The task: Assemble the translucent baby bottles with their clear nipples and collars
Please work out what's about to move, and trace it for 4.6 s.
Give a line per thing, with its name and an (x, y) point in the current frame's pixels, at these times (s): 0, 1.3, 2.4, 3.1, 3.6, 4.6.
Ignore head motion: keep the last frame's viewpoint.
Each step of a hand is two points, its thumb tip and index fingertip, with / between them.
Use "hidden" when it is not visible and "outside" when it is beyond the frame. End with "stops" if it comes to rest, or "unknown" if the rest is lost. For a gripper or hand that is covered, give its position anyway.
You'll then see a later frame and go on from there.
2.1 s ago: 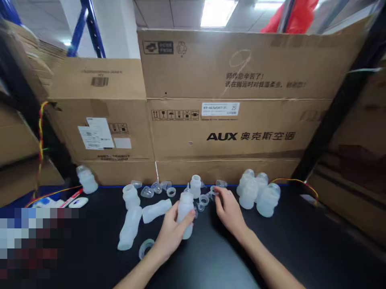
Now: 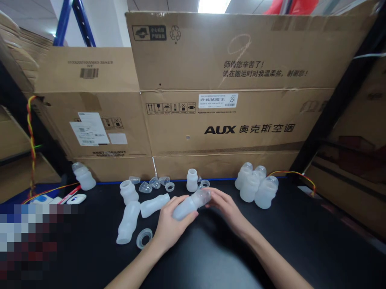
translucent baby bottle: (188, 206) (196, 222) (237, 190) stops
clear dome cap: (204, 195) (212, 211) (240, 177) stops
translucent collar ring: (201, 194) (201, 194) (201, 194) (200, 203) (199, 206) hidden
left hand: (196, 211)/(189, 199) (207, 230)/(198, 210) (186, 209)/(186, 209) (188, 204)/(185, 196) (194, 214)/(196, 209) (199, 232)/(205, 213)
right hand: (213, 191)/(203, 190) (206, 202)/(208, 208) (212, 200)/(204, 188) (202, 212)/(201, 190) (201, 214)/(200, 193) (203, 220)/(192, 207)

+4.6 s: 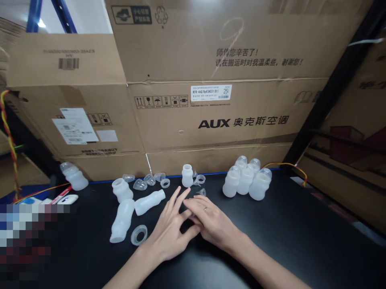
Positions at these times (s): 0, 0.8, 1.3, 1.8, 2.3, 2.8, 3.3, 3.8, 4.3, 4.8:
translucent baby bottle: (149, 201) (155, 200) (179, 203) (183, 205) (185, 206) (186, 207) (186, 209) (191, 214) (190, 214) (186, 209)
clear bottle nipple: hidden (194, 195) (197, 197) (198, 189) (205, 187) (201, 199) (196, 203) (191, 199) (191, 200) (185, 195)
translucent collar ring: hidden (195, 195) (199, 191) (202, 188) (206, 187) (199, 205) (199, 210) (190, 202) (191, 203) (185, 198)
left hand: (194, 227)/(200, 207) (165, 197)/(162, 184) (180, 196)/(176, 188) (185, 203)/(181, 192) (187, 205)/(183, 194) (188, 209)/(188, 198) (187, 210)/(180, 188) (198, 210)/(195, 201) (198, 212)/(195, 203) (193, 207)/(190, 199)
right hand: (198, 214)/(186, 203) (198, 203)/(203, 180) (202, 195)/(201, 198) (205, 191)/(200, 193) (213, 180)/(200, 184) (203, 194)/(193, 210) (201, 202)/(196, 216) (191, 204)/(185, 196) (194, 205)/(187, 198) (198, 205)/(195, 188)

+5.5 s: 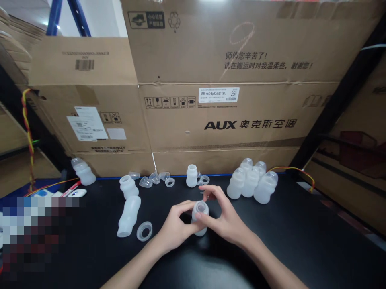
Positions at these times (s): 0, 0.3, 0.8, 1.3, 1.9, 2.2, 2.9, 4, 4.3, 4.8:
translucent baby bottle: (200, 220) (201, 220) (201, 221) (195, 211) (198, 209) (198, 209) (191, 215) (200, 213) (200, 216) (203, 199)
clear bottle nipple: (201, 206) (202, 207) (202, 207) (200, 204) (199, 195) (199, 195) (191, 201) (185, 193) (185, 190) (209, 183)
translucent collar ring: (201, 210) (201, 210) (202, 210) (199, 206) (199, 198) (199, 198) (191, 205) (189, 199) (189, 196) (207, 188)
clear dome cap: (146, 182) (146, 182) (146, 182) (146, 182) (146, 182) (146, 182) (159, 181) (184, 192) (184, 188) (210, 182)
left hand: (207, 220)/(204, 216) (209, 221)/(206, 214) (208, 220)/(206, 210) (202, 214)/(198, 195) (183, 203)/(184, 193) (151, 187)/(150, 179) (164, 183)/(162, 178) (185, 199)/(190, 192) (184, 198)/(191, 192) (200, 215)/(198, 198)
right hand: (202, 213)/(202, 189) (200, 214)/(198, 193) (199, 215)/(196, 194) (202, 214)/(198, 194) (197, 204)/(196, 192) (198, 205)/(196, 192) (190, 229)/(188, 207) (192, 220)/(194, 216) (198, 210)/(190, 217) (198, 205)/(202, 191)

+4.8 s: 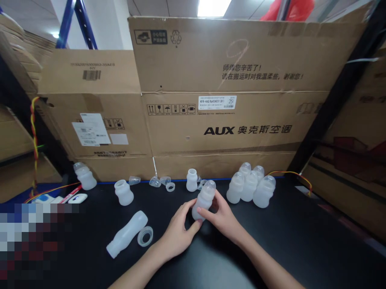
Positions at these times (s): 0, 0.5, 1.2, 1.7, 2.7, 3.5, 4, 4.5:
translucent baby bottle: (203, 203) (216, 204) (226, 199) stops
translucent collar ring: (207, 193) (216, 197) (228, 191) stops
clear dome cap: (210, 186) (216, 193) (228, 186) stops
translucent collar ring: (145, 236) (145, 236) (145, 236) (145, 236) (147, 243) (190, 197) (196, 195) (186, 204)
clear bottle nipple: (207, 198) (207, 198) hidden hidden hidden (179, 206) (179, 200) (178, 203)
left hand: (201, 219)/(199, 202) (201, 230)/(204, 215) (200, 230)/(208, 220) (191, 216)/(193, 211) (192, 228)/(188, 229) (187, 202)/(188, 203) (181, 197)/(182, 192) (186, 203)/(180, 192)
right hand: (199, 209)/(202, 195) (211, 200)/(211, 184) (206, 216)/(193, 199) (208, 215)/(194, 201) (145, 257)/(153, 244) (188, 203)/(188, 193) (194, 202)/(195, 188) (187, 212)/(185, 192)

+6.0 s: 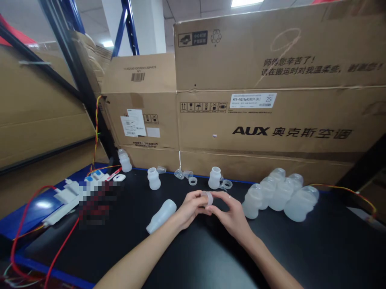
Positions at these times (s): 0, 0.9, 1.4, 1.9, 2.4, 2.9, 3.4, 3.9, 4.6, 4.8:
translucent baby bottle: (214, 178) (209, 188) (205, 203) (205, 201) (203, 197) (211, 211) (211, 233) (234, 254) (223, 231) (244, 232)
translucent collar ring: (207, 198) (212, 179) (215, 190) (237, 245) (237, 245) (238, 221) (232, 231) (254, 260) (244, 226) (254, 224)
clear bottle nipple: (206, 198) (212, 176) (219, 187) (241, 248) (241, 248) (240, 221) hidden hidden (253, 225) (256, 221)
left hand: (210, 198)/(210, 199) (208, 198)/(200, 182) (209, 195)/(213, 202) (212, 195)/(212, 199) (211, 192)/(209, 190) (221, 215)/(220, 208) (218, 215)/(228, 248) (246, 273)/(244, 241) (240, 238)/(232, 217) (230, 225)/(228, 209)
right hand: (208, 208)/(209, 195) (208, 183)/(209, 173) (221, 203)/(219, 186) (222, 198)/(222, 190) (226, 213)/(219, 208) (243, 235)/(242, 213) (243, 242)/(228, 224) (248, 233)/(255, 266) (235, 224)/(237, 222) (240, 221)/(245, 219)

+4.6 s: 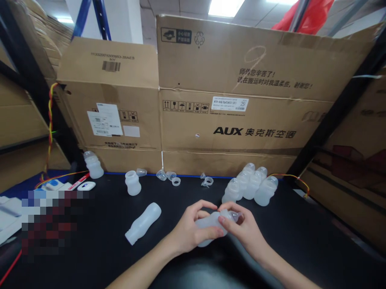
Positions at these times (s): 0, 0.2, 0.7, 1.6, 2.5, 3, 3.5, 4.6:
translucent baby bottle: (209, 228) (226, 225) (255, 207) stops
translucent collar ring: (226, 219) (234, 216) (260, 200) stops
clear bottle nipple: (234, 217) (236, 213) (261, 198) stops
translucent collar ring: (176, 181) (176, 181) (176, 181) (181, 190) (190, 192) (187, 193) (190, 202) hidden
translucent collar ring: (209, 181) (209, 181) (209, 181) (204, 184) (203, 192) (200, 191) (205, 188) (201, 190)
clear bottle nipple: (204, 184) (204, 184) (204, 184) (200, 187) (201, 198) (201, 198) (201, 198) hidden
left hand: (225, 231)/(216, 213) (215, 221)/(212, 206) (187, 196)/(186, 189) (184, 192)/(183, 185) (196, 199)/(189, 186) (193, 197)/(188, 187) (195, 200)/(195, 203) (203, 209)/(202, 192)
right hand: (220, 219)/(220, 216) (223, 216)/(226, 212) (248, 209)/(266, 214) (203, 190)/(201, 189) (203, 189)/(200, 181) (203, 184)/(198, 183) (208, 183)/(205, 183) (199, 194)/(196, 184)

